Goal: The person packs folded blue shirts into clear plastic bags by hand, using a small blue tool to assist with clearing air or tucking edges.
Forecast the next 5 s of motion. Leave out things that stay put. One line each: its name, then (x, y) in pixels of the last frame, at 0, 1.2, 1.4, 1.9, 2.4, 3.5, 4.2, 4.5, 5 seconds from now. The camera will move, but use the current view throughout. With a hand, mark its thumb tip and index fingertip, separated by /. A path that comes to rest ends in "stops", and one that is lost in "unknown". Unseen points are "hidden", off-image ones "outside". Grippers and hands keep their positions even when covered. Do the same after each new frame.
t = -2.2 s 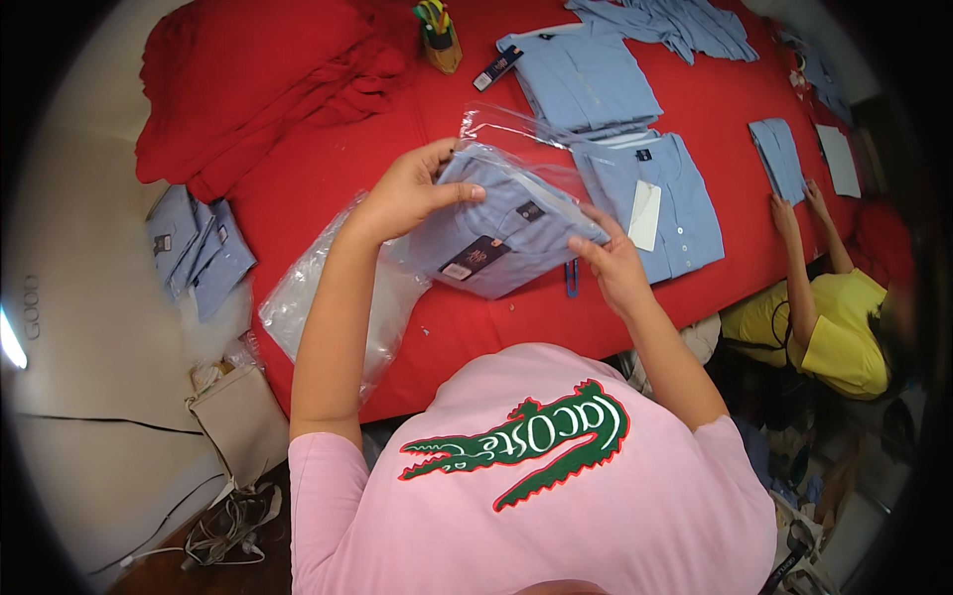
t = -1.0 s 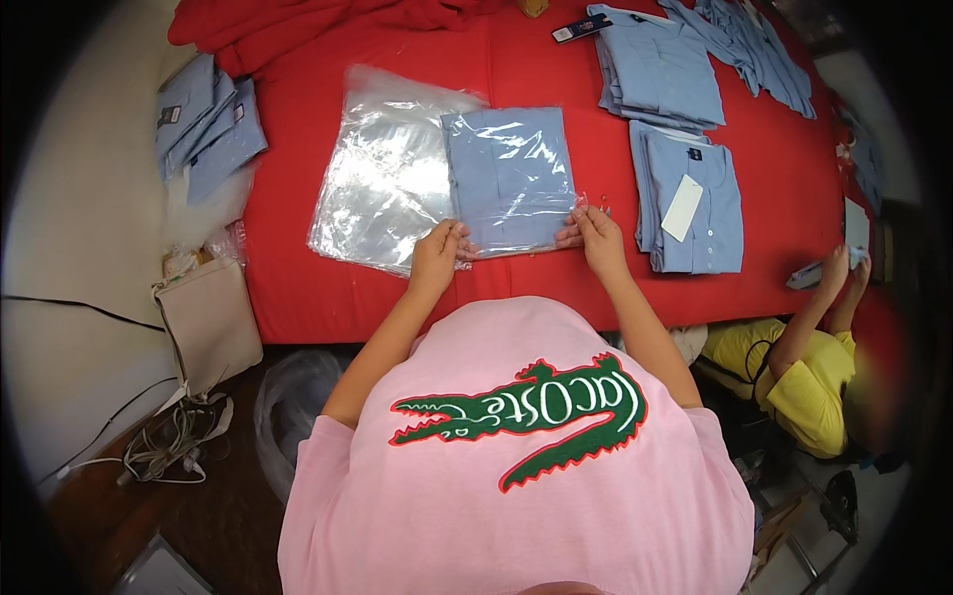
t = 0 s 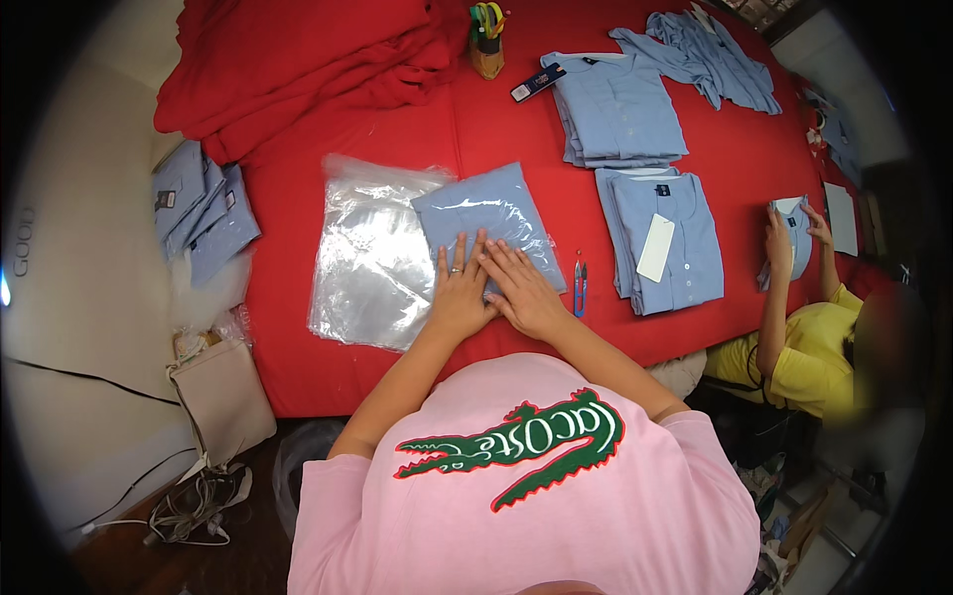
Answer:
folded blue shirt in clear bag: (488, 231) (484, 233) (484, 232) (492, 233) (612, 191) (182, 175) stops
stack of clear plastic bags: (378, 253) (378, 253) (378, 253) (378, 253) (365, 278) (370, 269) (400, 264) stops
left hand: (502, 296)/(494, 245) (493, 255)/(481, 214) (481, 246)/(478, 205) (486, 281)/(489, 286) (438, 300)/(416, 259) (208, 202)/(214, 197) (342, 274)/(310, 239) outside (749, 582)/(749, 588)
right hand: (495, 289)/(489, 251) (496, 249)/(493, 211) (501, 234)/(491, 200) (513, 302)/(503, 262) (691, 214)/(699, 194) (403, 365)/(415, 347) (570, 420)/(567, 417) (639, 399)/(646, 398) (642, 381)/(662, 395)

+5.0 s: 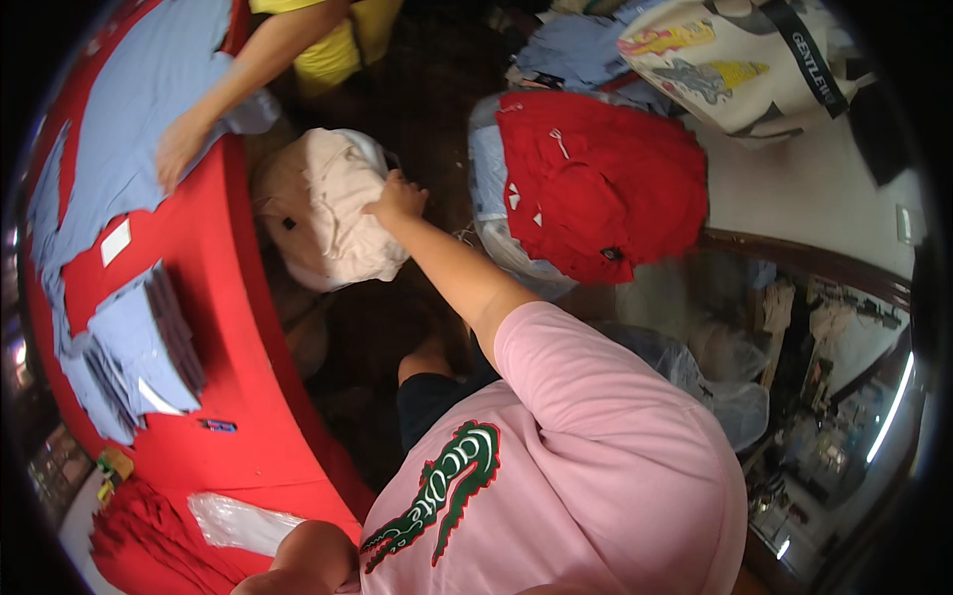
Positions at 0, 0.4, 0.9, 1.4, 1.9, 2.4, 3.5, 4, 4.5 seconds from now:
beige garment: (331, 205) (393, 187) (608, 182) (600, 169) (593, 142) (544, 138) hidden hidden hidden
white perforated plastic stool: (343, 216) (343, 216) (335, 212) (372, 247) (424, 374) (410, 367) (439, 371) (472, 367) hidden
right hand: (365, 211)/(393, 169) (440, 190)/(421, 178) (678, 201)/(664, 203) (632, 211)/(631, 210) (623, 186)/(626, 189) (592, 162)/(588, 150) (283, 330)/(253, 377) (292, 332)/(263, 368) (313, 336)/(298, 358)

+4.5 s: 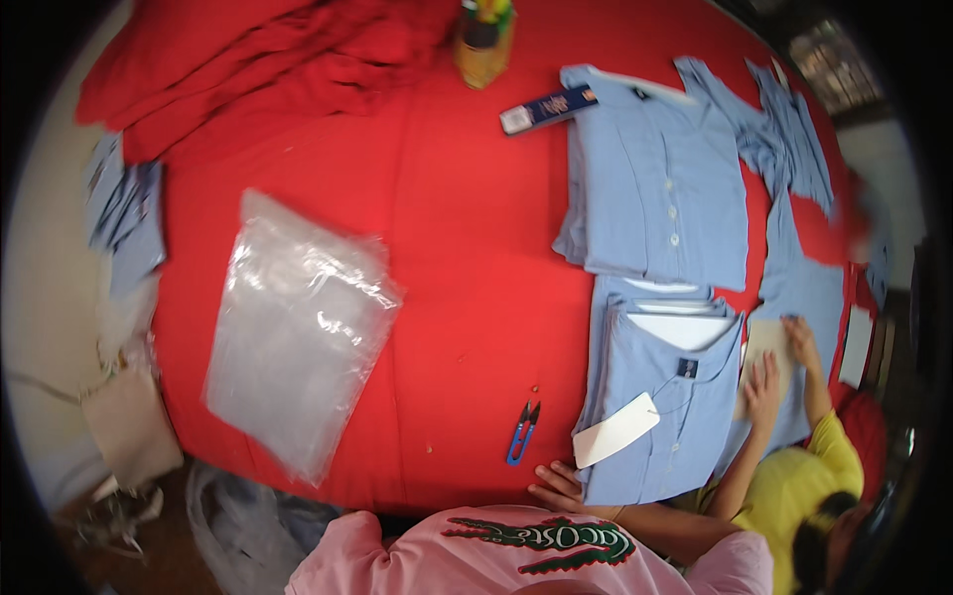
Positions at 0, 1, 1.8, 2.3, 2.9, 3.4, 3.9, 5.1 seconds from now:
stack of clear plastic bags: (298, 335) (298, 335) (298, 335) (298, 335) (298, 335) (296, 337) (229, 313) (205, 376)
left hand: (388, 464)/(368, 443) (332, 492)/(341, 473) (241, 424)/(240, 425) (236, 418)/(237, 420) (222, 410)/(223, 410) (262, 401)/(236, 391) (279, 347)/(249, 320) (208, 388)/(170, 352)
right hand: (546, 507)/(530, 488) (519, 488)/(535, 451) (531, 489)/(552, 445) (512, 482)/(549, 446) (490, 485)/(532, 458) (516, 475)/(525, 466) (517, 485)/(539, 477) (258, 270)/(271, 245)

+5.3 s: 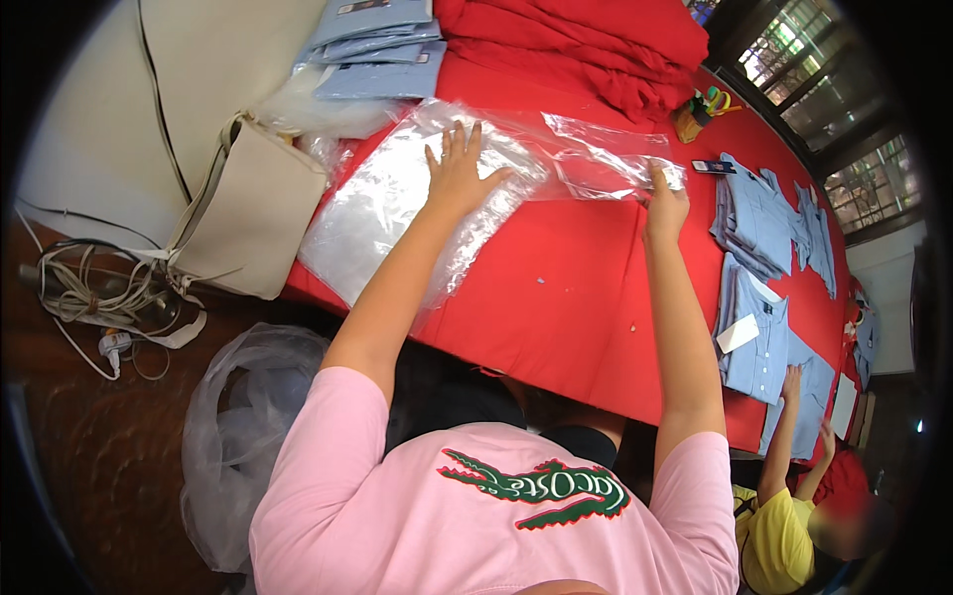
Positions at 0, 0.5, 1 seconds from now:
single clear plastic bag: (596, 158) (599, 198) (593, 204)
left hand: (510, 175)/(474, 128) (506, 187)/(496, 149) (505, 160)/(503, 137)
right hand: (657, 164)/(653, 166) (697, 234)/(681, 232) (648, 258)/(653, 208)

